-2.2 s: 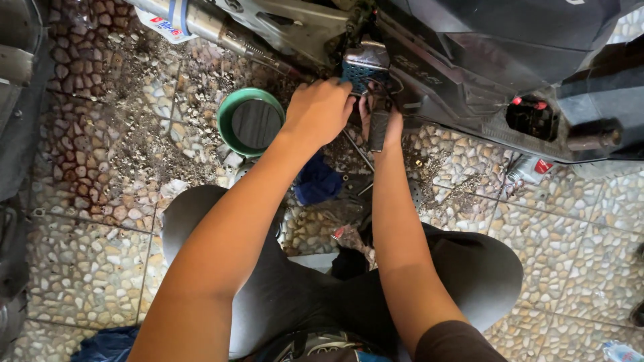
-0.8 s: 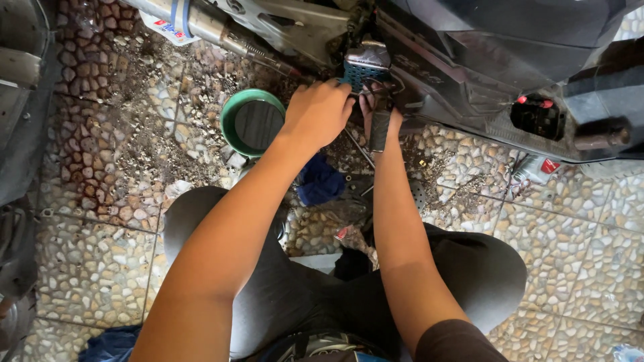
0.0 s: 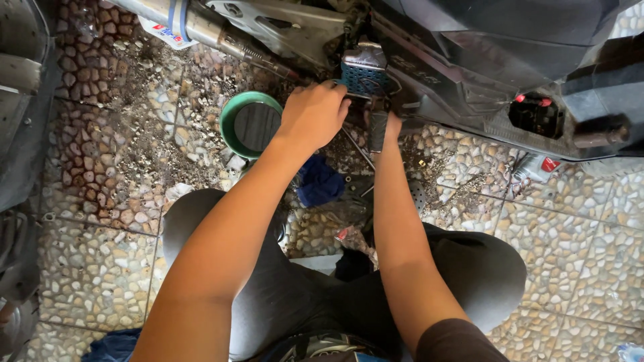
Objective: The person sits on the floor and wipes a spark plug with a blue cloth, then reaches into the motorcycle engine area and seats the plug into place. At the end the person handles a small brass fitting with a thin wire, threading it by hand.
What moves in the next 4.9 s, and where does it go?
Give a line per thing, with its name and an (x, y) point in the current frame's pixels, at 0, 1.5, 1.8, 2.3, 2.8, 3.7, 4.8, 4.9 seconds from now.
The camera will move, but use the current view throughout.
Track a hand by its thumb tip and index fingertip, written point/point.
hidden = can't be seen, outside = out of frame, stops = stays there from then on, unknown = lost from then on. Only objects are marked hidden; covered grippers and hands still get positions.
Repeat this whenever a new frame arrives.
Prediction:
right hand: (375, 108)/(385, 94) (394, 104)/(403, 98) (386, 105)/(394, 103) (387, 98)/(383, 90) (383, 100)/(382, 91) (389, 100)/(381, 94) (400, 108)/(405, 99) (402, 107)/(409, 101)

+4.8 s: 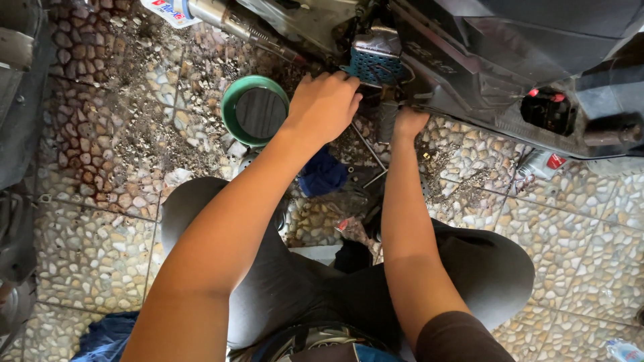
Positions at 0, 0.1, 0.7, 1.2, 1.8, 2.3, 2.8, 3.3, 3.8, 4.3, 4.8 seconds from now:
right hand: (406, 101)/(412, 91) (408, 99)/(416, 93) (398, 92)/(383, 83) (381, 100)/(387, 89) (388, 95)/(387, 87) (394, 87)/(385, 81) (409, 101)/(417, 92) (399, 92)/(387, 83) (394, 91)/(389, 84) (410, 95)/(415, 90) (402, 90)/(389, 80)

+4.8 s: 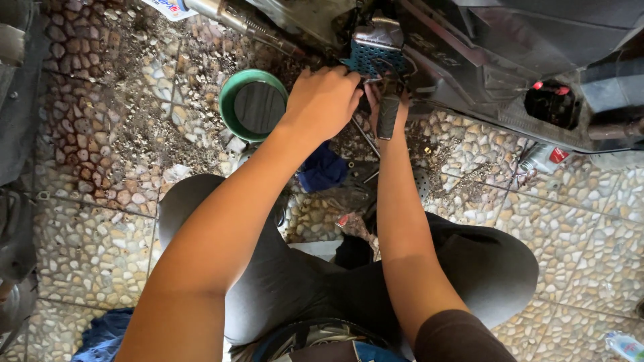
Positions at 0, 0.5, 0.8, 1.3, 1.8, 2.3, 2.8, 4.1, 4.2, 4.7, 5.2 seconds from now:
right hand: (402, 83)/(389, 73) (400, 85)/(408, 80) (412, 89)/(416, 85) (400, 85)/(390, 75) (397, 81)/(394, 72) (401, 90)/(406, 86) (404, 87)/(394, 77) (405, 88)/(390, 80) (401, 84)/(389, 75) (397, 83)/(393, 71) (411, 84)/(410, 83)

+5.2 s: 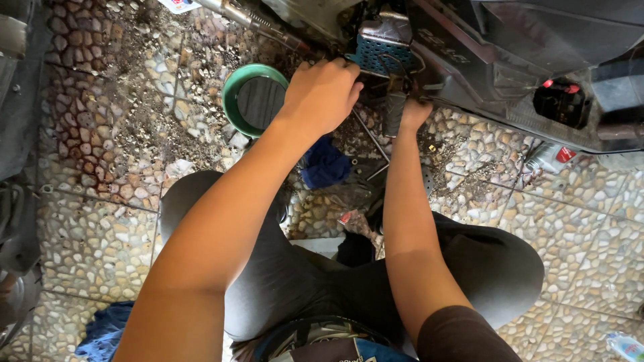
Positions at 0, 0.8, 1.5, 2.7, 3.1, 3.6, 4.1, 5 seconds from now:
right hand: (414, 83)/(413, 82) (395, 79)/(386, 69) (397, 89)/(411, 79) (396, 82)/(392, 72) (396, 81)/(391, 76) (411, 89)/(415, 83) (399, 77)/(389, 65) (407, 88)/(401, 81)

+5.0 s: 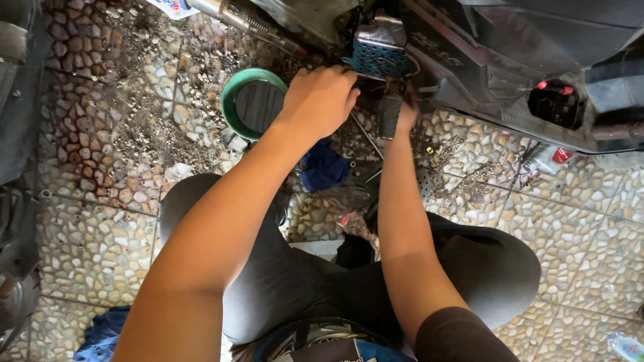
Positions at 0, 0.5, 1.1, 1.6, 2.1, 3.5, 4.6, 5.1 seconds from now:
metal ratchet wrench with socket: hidden hidden (378, 82) hidden hidden hidden (352, 136) (410, 123)
left hand: (354, 93)/(348, 86) (356, 94)/(350, 87) (357, 94)/(353, 85) (356, 93)/(352, 83) (357, 94)/(351, 87) (358, 100)/(351, 94) (357, 100)/(350, 93) (362, 115)/(361, 104)
right hand: (407, 90)/(401, 83) (407, 89)/(398, 79) (402, 85)/(390, 75) (399, 85)/(392, 78) (416, 95)/(422, 89) (403, 76)/(409, 72) (344, 136)/(336, 144) (395, 149)/(395, 145)

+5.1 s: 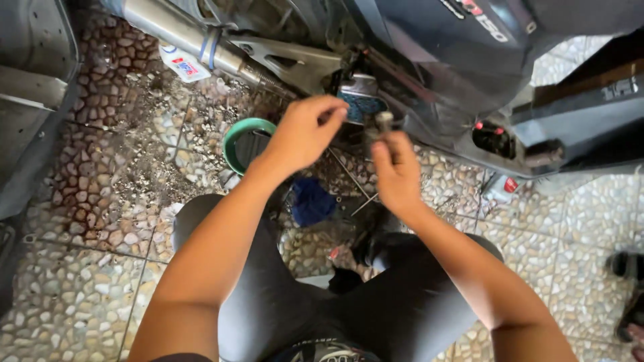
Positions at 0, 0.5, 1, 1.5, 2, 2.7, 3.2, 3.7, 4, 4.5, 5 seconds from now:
metal ratchet wrench with socket: (384, 125) (431, 149) (429, 182) (426, 180) (417, 168) (404, 171) (396, 169) (407, 165) (403, 163) (391, 164) (389, 162)
small brass-colored bolt: hidden (418, 159) (411, 191) (404, 192) (400, 187) (373, 168) (372, 164) (366, 128) (374, 143) (370, 147) (369, 146)
left hand: (342, 113)/(341, 106) (403, 149)/(413, 132) (398, 193)/(406, 166) (386, 200)/(408, 161) (382, 192)/(398, 154) (378, 187)/(366, 151) (376, 181)/(365, 146) (360, 147)/(366, 114) (362, 149)/(368, 135) stops
right hand: (374, 147)/(374, 145) (415, 166)/(424, 159) (417, 186)/(428, 174) (408, 189)/(420, 176) (401, 187)/(399, 187) (411, 186)/(409, 177) (407, 178)/(406, 169) (412, 178)/(415, 165) (407, 172)/(415, 159) (399, 172)/(406, 158) (397, 171)/(403, 154)

